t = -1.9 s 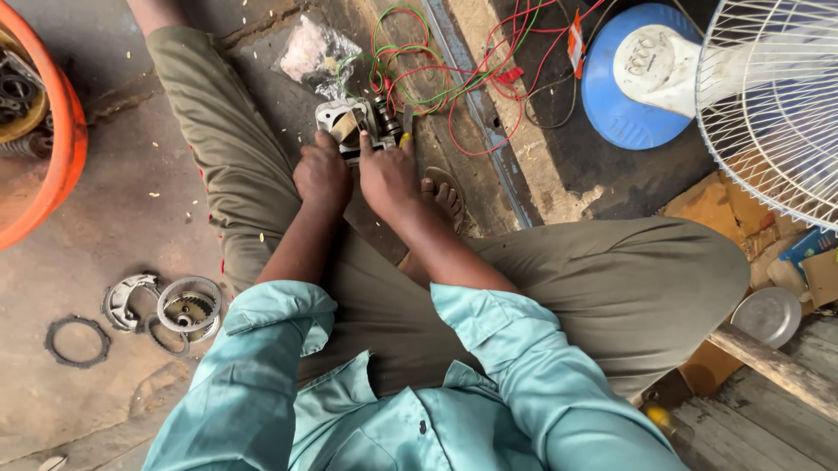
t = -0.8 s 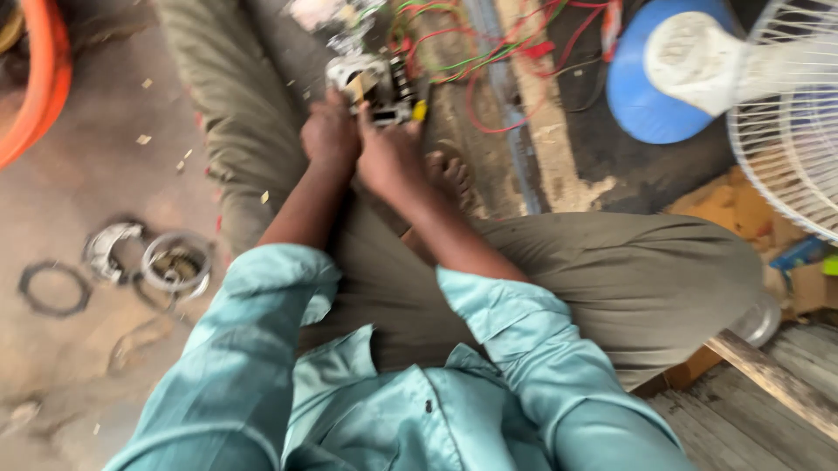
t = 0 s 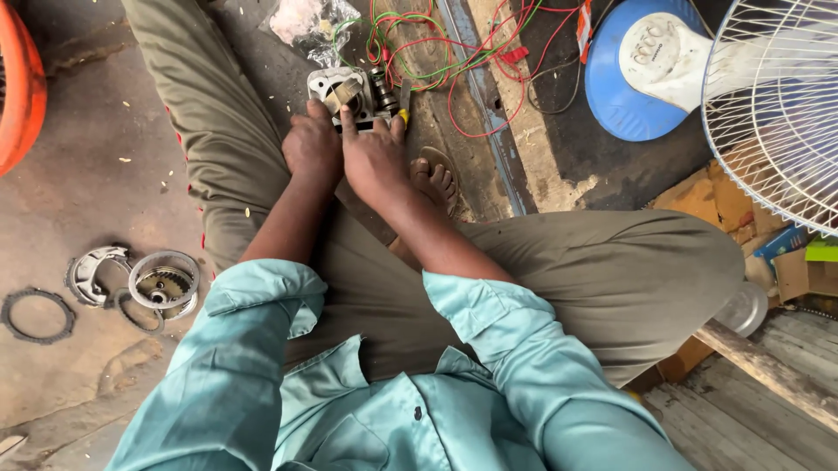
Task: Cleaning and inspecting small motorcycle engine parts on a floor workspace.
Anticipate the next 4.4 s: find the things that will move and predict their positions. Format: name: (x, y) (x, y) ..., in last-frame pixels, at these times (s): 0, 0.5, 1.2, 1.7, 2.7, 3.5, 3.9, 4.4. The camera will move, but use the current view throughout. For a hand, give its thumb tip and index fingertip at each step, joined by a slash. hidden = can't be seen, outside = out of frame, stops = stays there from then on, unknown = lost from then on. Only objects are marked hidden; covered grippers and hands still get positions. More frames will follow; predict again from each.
right hand: (359, 142)/(348, 105) (354, 142)/(349, 112) (354, 138)/(351, 110) (353, 135)/(361, 123) (361, 142)/(354, 111) (362, 150)/(356, 107) (354, 149)/(355, 99) (359, 144)/(354, 99)

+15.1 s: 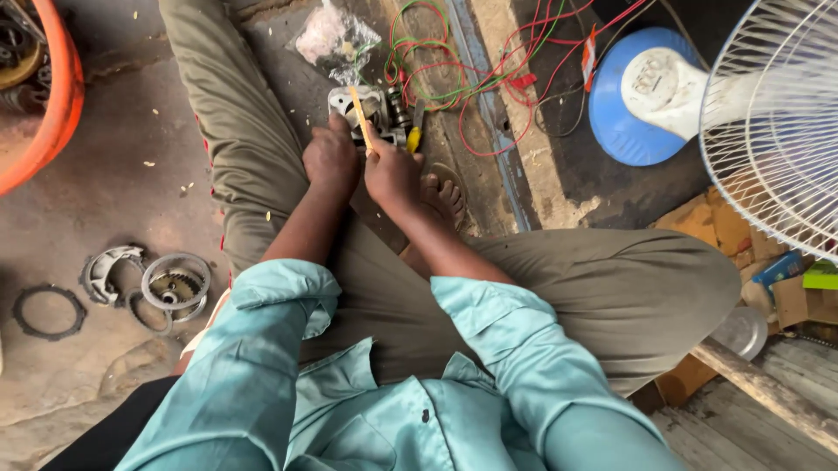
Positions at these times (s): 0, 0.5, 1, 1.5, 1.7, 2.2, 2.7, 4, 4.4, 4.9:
left hand: (343, 137)/(329, 118) (346, 141)/(331, 130) (348, 135)/(329, 122) (346, 142)/(329, 127) (349, 145)/(329, 129) (337, 144)/(328, 137) (337, 146)/(326, 139) (341, 144)/(328, 127) (332, 146)/(324, 140) (334, 150)/(324, 144)
right hand: (371, 153)/(366, 123) (369, 156)/(366, 125) (366, 162)/(366, 130) (371, 155)/(366, 126) (367, 158)/(365, 126) (371, 162)/(369, 131) (366, 160)/(366, 132) (364, 166)/(363, 135) stops

